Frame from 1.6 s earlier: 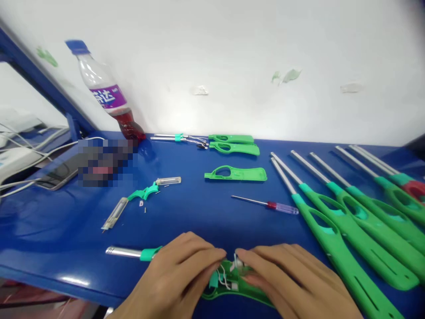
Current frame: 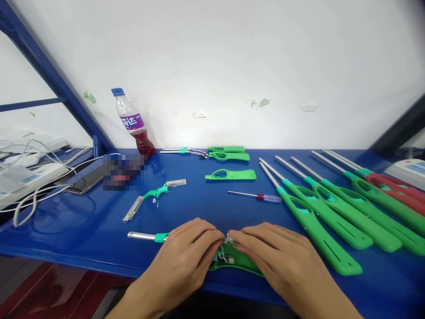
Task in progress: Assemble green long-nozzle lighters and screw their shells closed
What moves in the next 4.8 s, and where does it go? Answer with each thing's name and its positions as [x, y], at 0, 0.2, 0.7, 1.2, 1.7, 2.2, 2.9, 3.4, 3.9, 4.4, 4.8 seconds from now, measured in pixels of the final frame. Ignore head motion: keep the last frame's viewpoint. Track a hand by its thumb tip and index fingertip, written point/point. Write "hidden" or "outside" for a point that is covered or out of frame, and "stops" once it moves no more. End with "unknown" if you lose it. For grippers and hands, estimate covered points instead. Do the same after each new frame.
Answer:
clear fuel tank: [234, 240] [232, 239] [230, 240] [237, 233] [239, 232] [237, 234] stops
left hand: [217, 241]/[227, 243] [218, 241]/[226, 242] [217, 240]/[226, 241] [215, 233]/[226, 236] [214, 232]/[226, 232] [216, 233]/[224, 236] [216, 237]/[224, 240] stops
right hand: [246, 243]/[231, 235] [247, 245]/[230, 236] [250, 245]/[230, 237] [248, 235]/[235, 228] [246, 236]/[237, 225] [246, 237]/[236, 227] [246, 239]/[235, 227] [246, 241]/[233, 231] [244, 244]/[231, 231] [244, 239]/[233, 228] [244, 238]/[236, 230]

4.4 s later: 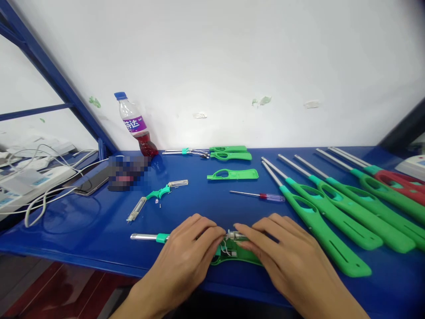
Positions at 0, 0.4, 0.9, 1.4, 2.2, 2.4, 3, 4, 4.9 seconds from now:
left hand: [218, 237]/[227, 238] [219, 237]/[227, 238] [219, 237]/[227, 239] [239, 272]/[231, 232] [229, 250]/[230, 237] [230, 249]/[230, 237] [230, 249]/[230, 243] [230, 249]/[231, 247] [230, 249]/[232, 247]
right hand: [246, 239]/[235, 228] [246, 238]/[238, 230] [244, 241]/[235, 232] [247, 235]/[239, 231] [246, 237]/[236, 228] [246, 238]/[237, 231] [247, 239]/[235, 236] [246, 239]/[237, 238] [247, 239]/[234, 235]

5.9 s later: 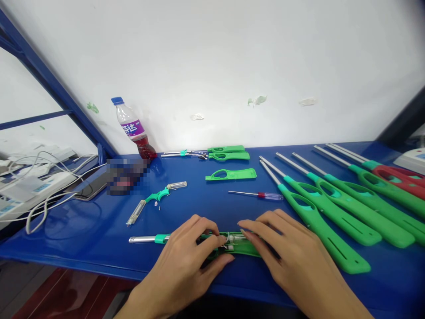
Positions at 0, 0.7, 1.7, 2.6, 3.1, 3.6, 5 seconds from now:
green lighter shell cover: [232, 175] [232, 175] [222, 178] [230, 222] [230, 230] [228, 242] [229, 244]
left hand: [229, 251]/[228, 245] [218, 238]/[226, 235] [189, 183]/[199, 169] [188, 218]/[204, 203] [182, 232]/[200, 219] [185, 235]/[202, 234] [186, 238]/[201, 234]
right hand: [250, 230]/[239, 225] [250, 229]/[241, 224] [268, 219]/[264, 198] [273, 222]/[261, 210] [248, 236]/[250, 213] [243, 249]/[247, 232] [246, 248]/[243, 231]

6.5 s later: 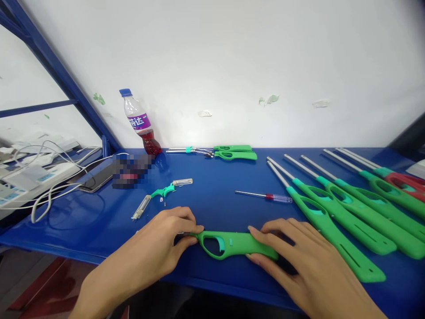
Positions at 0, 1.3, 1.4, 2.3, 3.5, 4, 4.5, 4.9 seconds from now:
green long-nozzle lighter body: [224, 245] [246, 241] [246, 241] [250, 246] [251, 248] [233, 240] stops
green lighter shell cover: [236, 244] [256, 243] [257, 243] [262, 248] [263, 251] [245, 239] stops
left hand: [196, 235]/[206, 243] [210, 229]/[222, 211] [198, 225]/[207, 204] [217, 237]/[224, 235] [223, 235]/[231, 227] [201, 224]/[210, 220] [167, 202]/[170, 203] [168, 199]/[166, 207]
right hand: [256, 252]/[250, 234] [256, 253]/[249, 230] [256, 253]/[251, 231] [264, 256]/[251, 234] [261, 261]/[249, 232] [260, 250]/[252, 228] [291, 230]/[280, 221] [262, 249]/[255, 230]

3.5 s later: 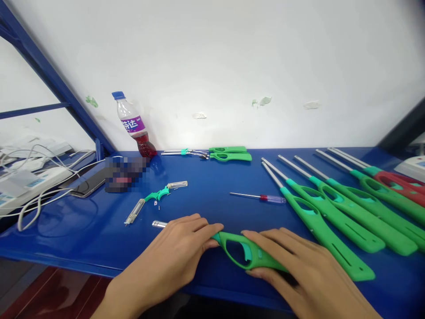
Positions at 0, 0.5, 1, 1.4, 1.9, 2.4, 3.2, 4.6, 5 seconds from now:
green long-nozzle lighter body: [244, 251] [227, 243] [227, 243] [227, 242] [231, 241] [228, 234] [227, 234] [235, 240] [235, 239]
green lighter shell cover: [256, 253] [239, 242] [239, 242] [239, 242] [243, 242] [238, 236] [239, 238] [247, 245] [247, 245]
screwdriver with purple and red handle: [262, 198] [262, 198] [262, 198] [262, 198] [262, 198] [262, 198] [252, 198] [338, 187] [314, 191]
left hand: [216, 238]/[225, 230] [195, 227]/[204, 223] [161, 205]/[164, 206] [163, 202]/[160, 211] [159, 203]/[162, 204] [156, 199]/[154, 204] [201, 216]/[208, 223] [267, 227]/[278, 221] [267, 228]/[279, 225]
right hand: [255, 264]/[243, 234] [254, 253]/[246, 230] [283, 232]/[273, 223] [256, 251]/[249, 232] [267, 246]/[253, 240] [256, 216]/[249, 218] [279, 211]/[248, 198] [328, 160]/[323, 171] [313, 166]/[300, 186]

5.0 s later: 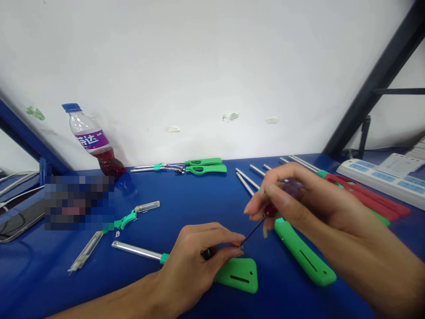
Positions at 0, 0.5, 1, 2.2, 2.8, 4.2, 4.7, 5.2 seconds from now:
screwdriver with purple and red handle: [270, 211] [270, 214] [282, 226] [268, 236] [267, 244] [271, 246] [263, 254] [267, 250]
left hand: [241, 248]/[252, 242] [238, 251]/[251, 240] [250, 257]/[265, 254] [250, 261]/[262, 264] [251, 265]/[257, 284] [251, 265]/[260, 285] [251, 268]/[269, 281] [258, 266]/[264, 276]
right hand: [268, 184]/[261, 204] [267, 195]/[255, 199] [263, 223]/[253, 230] [260, 230]/[237, 225] [273, 245]/[239, 236] [259, 238]/[283, 249] unknown

